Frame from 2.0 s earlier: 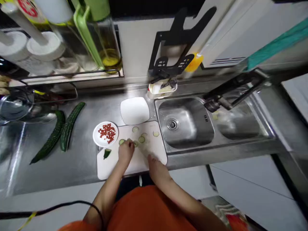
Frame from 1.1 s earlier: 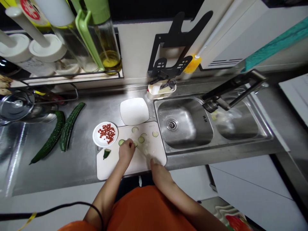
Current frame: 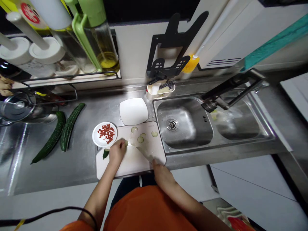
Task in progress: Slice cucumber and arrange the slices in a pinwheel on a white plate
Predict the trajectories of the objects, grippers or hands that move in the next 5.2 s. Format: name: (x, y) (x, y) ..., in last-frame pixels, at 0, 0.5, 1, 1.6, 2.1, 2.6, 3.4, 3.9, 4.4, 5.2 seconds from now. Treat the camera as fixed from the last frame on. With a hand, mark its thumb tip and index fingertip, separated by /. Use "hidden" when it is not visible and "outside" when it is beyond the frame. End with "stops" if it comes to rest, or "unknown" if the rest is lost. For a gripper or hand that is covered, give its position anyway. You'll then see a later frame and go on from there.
thin cucumber slice: (141, 139) (141, 139) (141, 139) (141, 140) (139, 140) (137, 142) (135, 143) stops
left hand: (124, 144)/(125, 144) (119, 143)/(119, 140) (135, 142)/(135, 139) (139, 140)/(140, 139) (140, 142)/(140, 141) (136, 142)/(136, 142) (132, 144)/(133, 144) stops
right hand: (161, 170)/(153, 163) (161, 170)/(154, 163) (160, 170)/(153, 163) (161, 170)/(154, 164) (161, 170)/(154, 163) (161, 170)/(154, 163) (164, 172)/(156, 166) (155, 162)/(149, 158) (154, 162)/(148, 158) (158, 169)/(152, 163)

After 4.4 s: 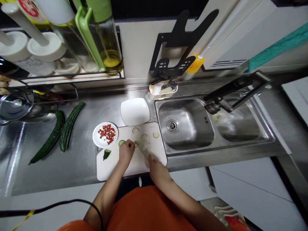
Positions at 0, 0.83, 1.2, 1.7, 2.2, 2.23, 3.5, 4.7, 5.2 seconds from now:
black-handled kitchen knife: (146, 152) (147, 155) (149, 157) (149, 157) (149, 156) (149, 156) (149, 156) (152, 158) (159, 137)
thin cucumber slice: (136, 144) (136, 144) (136, 144) (123, 143) stops
thin cucumber slice: (136, 130) (136, 130) (136, 130) (136, 130) (136, 130) (136, 130) (137, 131) (153, 134) (138, 138)
thin cucumber slice: (144, 137) (144, 137) (144, 137) (144, 137) (144, 137) (144, 137) (144, 137) (153, 136) hidden
left hand: (132, 144)/(134, 145) (133, 144)/(134, 145) (133, 146)/(135, 146) (119, 145)/(121, 145) (118, 146)/(119, 145) (118, 146)/(119, 145) (139, 134)/(140, 135) (157, 140)/(157, 134) (132, 150)/(134, 151)
right hand: (155, 164)/(150, 160) (159, 171)/(153, 164) (163, 173)/(155, 166) (163, 174)/(156, 165) (165, 173)/(156, 164) (165, 173)/(156, 164) (165, 172)/(156, 164) (166, 174)/(158, 168) (164, 154)/(162, 142)

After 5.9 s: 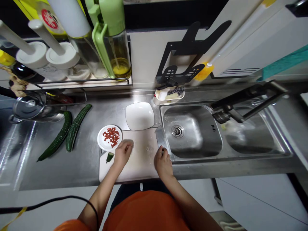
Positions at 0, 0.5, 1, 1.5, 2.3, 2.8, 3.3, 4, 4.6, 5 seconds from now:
black-handled kitchen knife: (162, 142) (164, 158) stops
square white plate: (140, 116) (140, 116) (141, 116) (144, 138) (145, 145) stops
thin cucumber slice: (125, 147) (126, 147) (126, 147) (126, 147) (126, 147) (125, 147) (125, 147) (126, 150) (138, 154) (140, 154)
left hand: (131, 146)/(132, 144) (133, 126)/(130, 126) (132, 127)/(129, 126) (134, 151)/(130, 152) (135, 158)/(132, 159) (122, 151)/(122, 147) (122, 149)/(123, 147) (128, 154)/(128, 154) (134, 150)/(136, 151) (138, 151)/(139, 151)
right hand: (161, 156)/(161, 147) (156, 123)/(154, 122) (155, 121)/(153, 121) (161, 146)/(160, 143) (159, 154)/(161, 151) (159, 154)/(161, 150) (160, 154)/(161, 149) (140, 151)/(136, 145) (140, 153)/(139, 155) (143, 157)/(140, 158)

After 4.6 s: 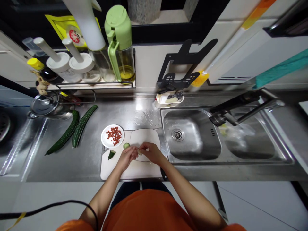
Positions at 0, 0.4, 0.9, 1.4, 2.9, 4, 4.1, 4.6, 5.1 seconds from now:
thin cucumber slice: (139, 151) (140, 152) (143, 142) (145, 134) stops
left hand: (135, 147)/(137, 149) (138, 148)/(139, 149) (141, 142)/(140, 141) (143, 133)/(144, 134) (141, 142)/(146, 135) (124, 149)/(124, 146) (125, 149)/(125, 146) (124, 148)/(125, 148) (129, 148)/(128, 148)
right hand: (140, 150)/(140, 151) (143, 153)/(140, 155) (148, 147)/(147, 146) (149, 137)/(146, 137) (148, 145)/(144, 139) (148, 152)/(145, 146) (148, 153)/(144, 147) (147, 155)/(144, 149) (143, 151)/(139, 147)

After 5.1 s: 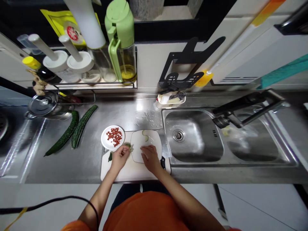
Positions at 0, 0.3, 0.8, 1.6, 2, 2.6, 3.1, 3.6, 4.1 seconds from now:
thin cucumber slice: (130, 148) (137, 151) (141, 155) (141, 157) (144, 158) (144, 159) (147, 157) (148, 151) (145, 137)
left hand: (129, 150)/(129, 150) (138, 152)/(137, 152) (140, 149)/(142, 156) (142, 147)/(143, 155) (142, 156)/(144, 152) (143, 152)/(144, 156) (145, 153)/(147, 153) (146, 152)/(146, 148) (141, 138)/(141, 137)
right hand: (144, 153)/(140, 149) (140, 150)/(138, 149) (144, 154)/(141, 154) (146, 158)/(143, 158) (145, 162)/(142, 164) (148, 165)/(144, 168) (152, 163)/(148, 165) (150, 152)/(148, 153) (151, 136)/(149, 135)

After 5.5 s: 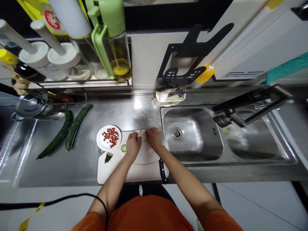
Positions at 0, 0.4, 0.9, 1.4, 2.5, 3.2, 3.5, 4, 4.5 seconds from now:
thin cucumber slice: hidden hidden (124, 148) (124, 148) (132, 154) (141, 156) (144, 155) (148, 150) (151, 145)
left hand: (140, 137)/(139, 134) (131, 143)/(131, 142) (121, 153)/(121, 148) (122, 151)/(122, 149) (131, 157)/(131, 155) (141, 153)/(140, 151) (142, 153)/(141, 149) (147, 151)/(145, 146) (147, 147)/(150, 147)
right hand: (146, 132)/(146, 133) (152, 139)/(150, 140) (147, 159)/(145, 161) (144, 162)/(142, 164) (135, 155)/(135, 154) (143, 158)/(141, 158) (146, 155)/(145, 156) (153, 148)/(152, 149) (156, 143)/(156, 144)

